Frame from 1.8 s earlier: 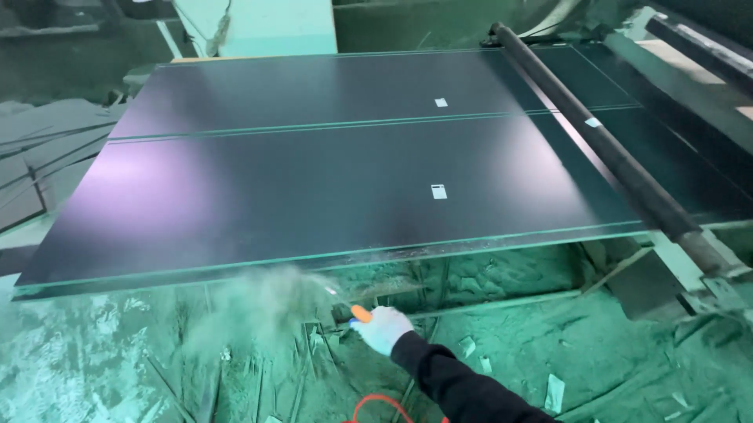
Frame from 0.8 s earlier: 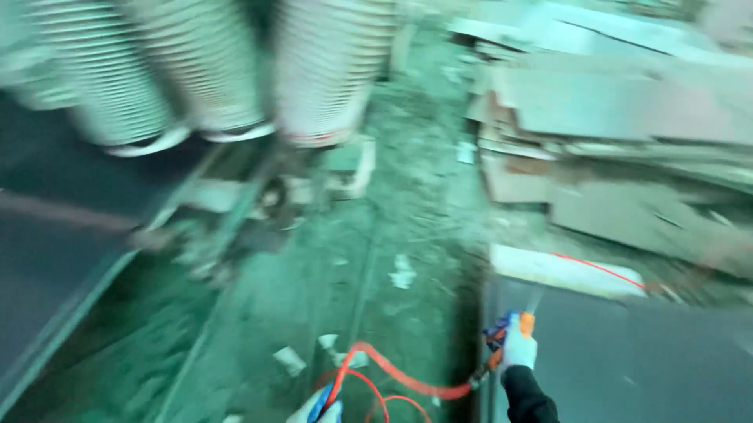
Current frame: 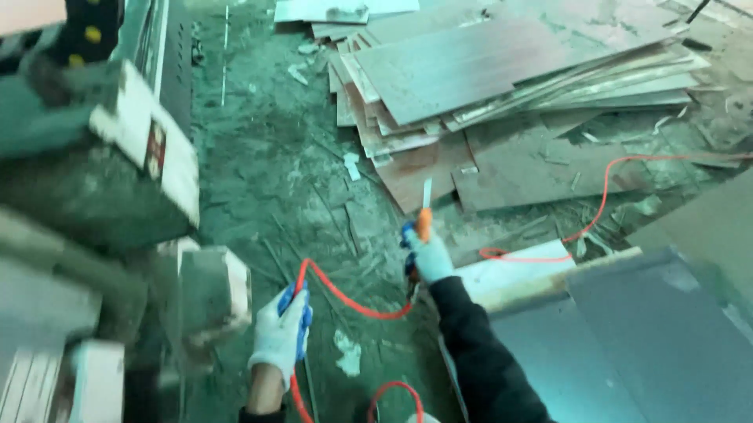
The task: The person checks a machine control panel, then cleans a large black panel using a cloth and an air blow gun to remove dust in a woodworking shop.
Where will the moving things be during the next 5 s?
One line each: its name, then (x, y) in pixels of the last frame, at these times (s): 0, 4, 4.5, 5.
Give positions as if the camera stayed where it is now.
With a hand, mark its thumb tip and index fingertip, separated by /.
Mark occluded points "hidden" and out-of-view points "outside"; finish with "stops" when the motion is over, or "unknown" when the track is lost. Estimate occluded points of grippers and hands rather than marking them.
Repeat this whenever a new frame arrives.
orange air blow gun: (425, 223) outside outside outside
red air hose: (335, 291) hidden hidden (148, 4)
right hand: (407, 227)/(405, 230) outside outside outside

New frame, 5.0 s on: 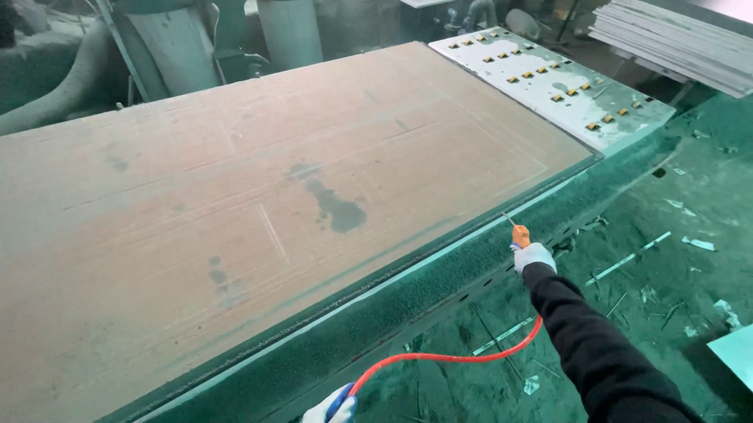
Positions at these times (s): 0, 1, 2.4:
orange air blow gun: (521, 237) (480, 258) (303, 353)
red air hose: (447, 358) (416, 380) outside
left hand: (353, 396)/(356, 386) (333, 421)/(334, 414) outside
right hand: (510, 245)/(525, 257) (470, 262)/(475, 280) (297, 366)/(307, 379)

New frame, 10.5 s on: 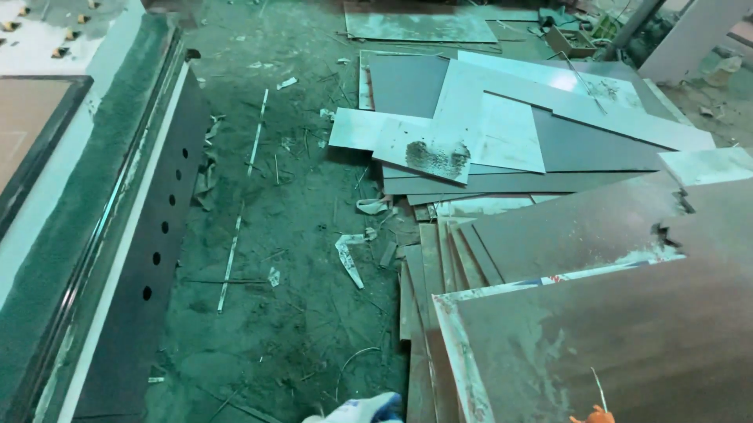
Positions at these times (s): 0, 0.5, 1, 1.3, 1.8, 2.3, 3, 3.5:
left hand: (394, 401)/(391, 378) (262, 153)/(271, 160) (248, 11)/(263, 31) outside outside outside outside outside

